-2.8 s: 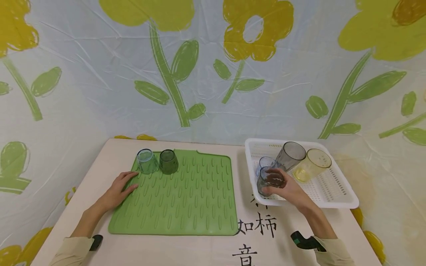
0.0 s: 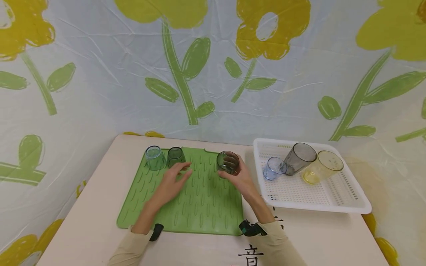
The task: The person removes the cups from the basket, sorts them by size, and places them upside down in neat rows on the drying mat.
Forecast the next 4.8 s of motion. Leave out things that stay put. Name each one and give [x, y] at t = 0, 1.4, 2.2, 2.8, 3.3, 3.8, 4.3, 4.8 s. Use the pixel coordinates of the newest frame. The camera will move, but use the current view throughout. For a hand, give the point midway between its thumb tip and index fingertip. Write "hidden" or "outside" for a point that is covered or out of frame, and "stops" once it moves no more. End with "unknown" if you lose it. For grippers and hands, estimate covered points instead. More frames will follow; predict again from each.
small dark gray cup: [227, 163] [208, 170] [205, 170] [207, 170] [208, 168] [208, 167] [208, 161] [205, 159]
left hand: [193, 169] [214, 166] [209, 164] [203, 172] [206, 175] [201, 173] [182, 172] [166, 173]
right hand: [223, 163] [209, 172] [206, 173] [213, 167] [207, 165] [206, 164] [206, 159] [202, 155]

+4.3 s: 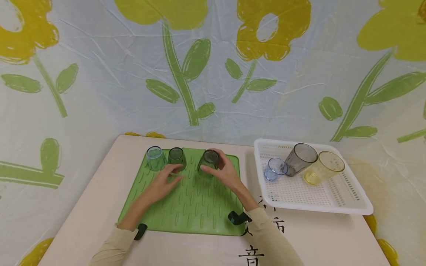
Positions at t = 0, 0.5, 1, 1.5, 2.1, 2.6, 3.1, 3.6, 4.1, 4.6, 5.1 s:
small dark gray cup: [209, 162] [205, 159] [203, 157] [201, 159] [197, 160] stops
left hand: [183, 172] [167, 174] [154, 175] [147, 176] stops
right hand: [206, 159] [203, 155] [200, 153] [198, 155] [195, 157] [198, 159] [205, 158] [215, 154] [235, 151] [258, 145] [268, 151]

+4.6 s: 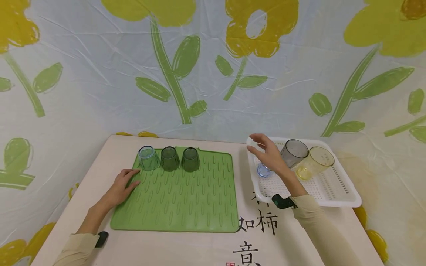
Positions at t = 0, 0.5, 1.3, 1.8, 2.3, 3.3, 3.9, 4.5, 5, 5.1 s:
small blue cup: [264, 169] [264, 169] [264, 165] [263, 166] [262, 165] [266, 163] [267, 160] [258, 157] [247, 157] [245, 157]
left hand: [138, 177] [138, 177] [138, 177] [138, 177] [138, 177] [138, 177] [139, 177] [148, 174] [162, 172] [166, 171]
right hand: [250, 142] [260, 148] [263, 162] [265, 168] [263, 168] [263, 164] [264, 158] [256, 155] [244, 155] [241, 156]

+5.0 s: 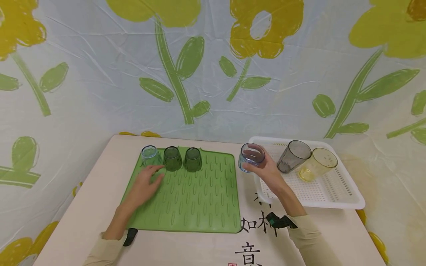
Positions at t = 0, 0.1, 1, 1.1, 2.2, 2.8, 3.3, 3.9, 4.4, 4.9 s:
small blue cup: [251, 157] [248, 158] [222, 163] [218, 165] [209, 168] [211, 167] [214, 165] [216, 163] [220, 160] [219, 160]
left hand: [164, 172] [168, 171] [198, 164] [202, 163] [214, 163] [207, 167] [208, 172] [205, 172] [186, 173] [167, 175]
right hand: [247, 156] [244, 157] [217, 164] [215, 165] [207, 173] [216, 164] [213, 161] [212, 161] [217, 155] [217, 155]

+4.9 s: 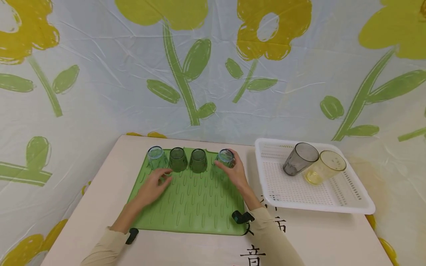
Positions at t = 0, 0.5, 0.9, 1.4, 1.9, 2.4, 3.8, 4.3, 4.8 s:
tall gray cup: [301, 159] [301, 159] [301, 159] [301, 159] [301, 159] [301, 159] [297, 158] [290, 159] [292, 160]
left hand: [173, 176] [157, 175] [150, 173] [146, 174] stops
right hand: [223, 156] [220, 156] [219, 157] [222, 155] [231, 151] [256, 146] [302, 150] [297, 153] [296, 156]

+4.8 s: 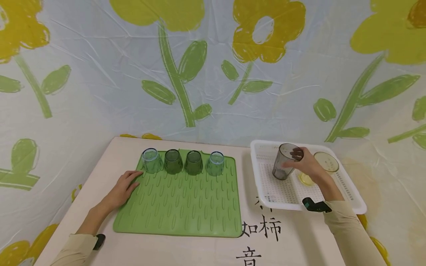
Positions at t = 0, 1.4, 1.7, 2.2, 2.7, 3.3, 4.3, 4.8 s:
tall gray cup: [287, 161] [284, 157] [281, 155] [267, 157] [251, 161] [232, 167] [210, 176] [206, 178]
left hand: [140, 179] [140, 178] [140, 178] [146, 176] [161, 174] [179, 173] [205, 169] [208, 171]
right hand: [291, 157] [287, 150] [284, 148] [270, 149] [252, 154] [233, 162] [209, 171] [204, 178]

